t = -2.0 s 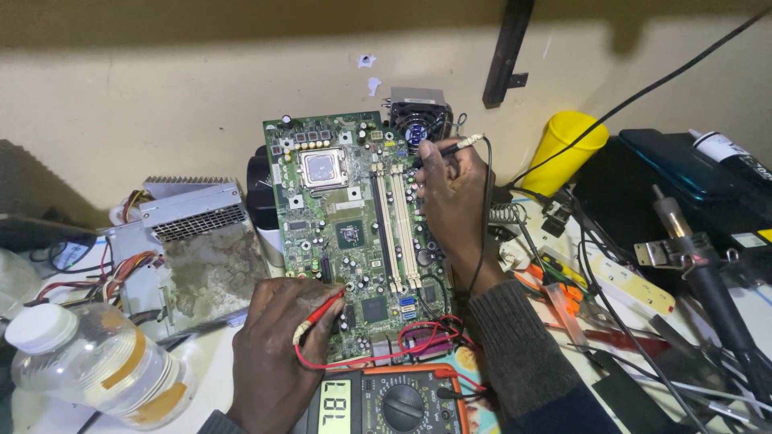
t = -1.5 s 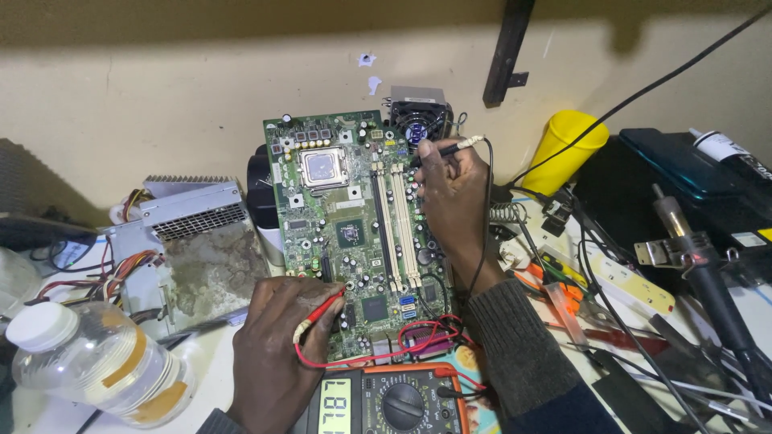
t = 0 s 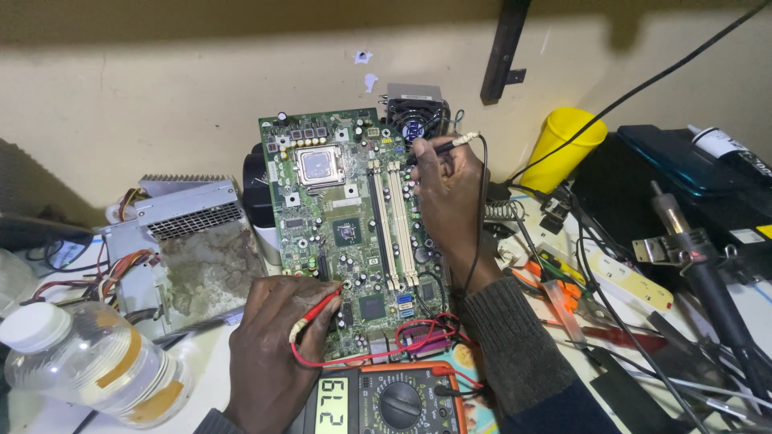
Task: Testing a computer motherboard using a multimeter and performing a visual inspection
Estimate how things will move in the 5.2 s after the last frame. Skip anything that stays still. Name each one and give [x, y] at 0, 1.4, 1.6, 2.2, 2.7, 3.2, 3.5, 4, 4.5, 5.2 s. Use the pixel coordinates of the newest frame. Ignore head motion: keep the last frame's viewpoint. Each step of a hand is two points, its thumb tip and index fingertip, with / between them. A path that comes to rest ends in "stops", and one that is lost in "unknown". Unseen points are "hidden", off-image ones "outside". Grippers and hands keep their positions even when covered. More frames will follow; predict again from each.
black multimeter probe: [444, 147] [447, 147] [447, 146] [445, 146] [444, 146] [437, 156] [433, 156] [428, 157] [433, 153] [444, 148]
right hand: [420, 142]/[420, 150] [425, 141]/[424, 150] [423, 140]/[423, 151] [421, 143]/[423, 150] [420, 142]/[423, 150] [418, 156]/[417, 159] [414, 154]/[413, 161] [407, 154]/[401, 166] [409, 153]/[406, 165] [420, 142]/[419, 153]

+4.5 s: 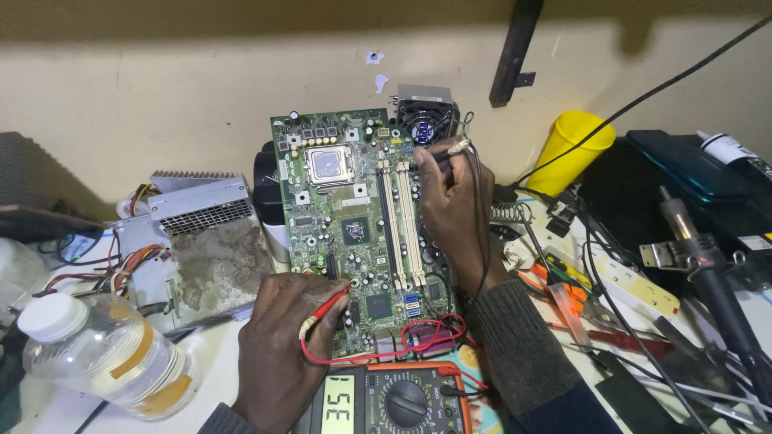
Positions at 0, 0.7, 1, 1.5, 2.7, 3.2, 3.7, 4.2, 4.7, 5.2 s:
black multimeter probe: [443, 156] [454, 151] [452, 150] [456, 147] [465, 205] [465, 206] [470, 206] stops
right hand: [419, 154]/[416, 166] [431, 144]/[429, 155] [429, 148]/[428, 154] [433, 141]/[431, 150] [436, 200]/[442, 203] [435, 199]/[443, 200] [444, 200]/[454, 204] stops

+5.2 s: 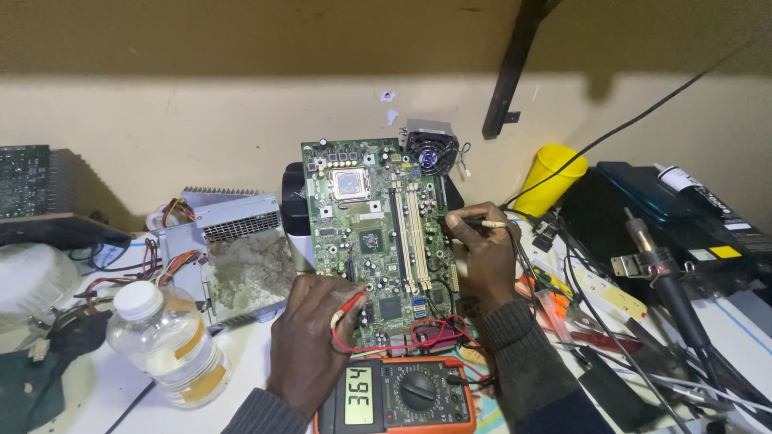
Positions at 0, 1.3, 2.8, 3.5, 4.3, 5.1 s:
black multimeter probe: [474, 222] [473, 226] [470, 235] [466, 244] [465, 242] [476, 229]

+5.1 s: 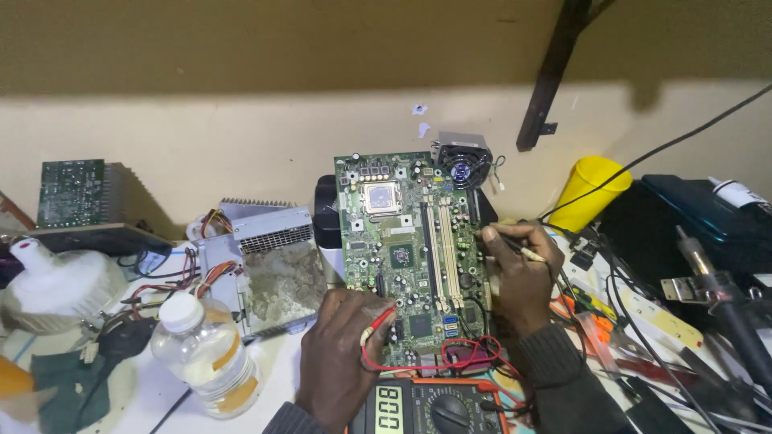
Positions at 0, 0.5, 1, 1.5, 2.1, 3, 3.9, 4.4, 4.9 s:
red multimeter probe: [378, 321] [378, 322] [378, 322] [343, 287] [342, 285] [344, 288] [349, 293] stops
black multimeter probe: [514, 245] [531, 217] [462, 236] [460, 242] [462, 243] [435, 190] [423, 190] stops
left hand: [387, 319]/[393, 306] [382, 318]/[392, 304] [383, 319]/[389, 303] [356, 282]/[360, 266] [353, 282]/[358, 264] [356, 273]/[359, 265] [360, 276]/[356, 259] stops
right hand: [488, 235]/[496, 235] [509, 211]/[509, 200] [446, 234]/[435, 223] [447, 237]/[436, 225] [448, 240]/[437, 227] [416, 178]/[428, 181] [404, 175]/[414, 185] stops

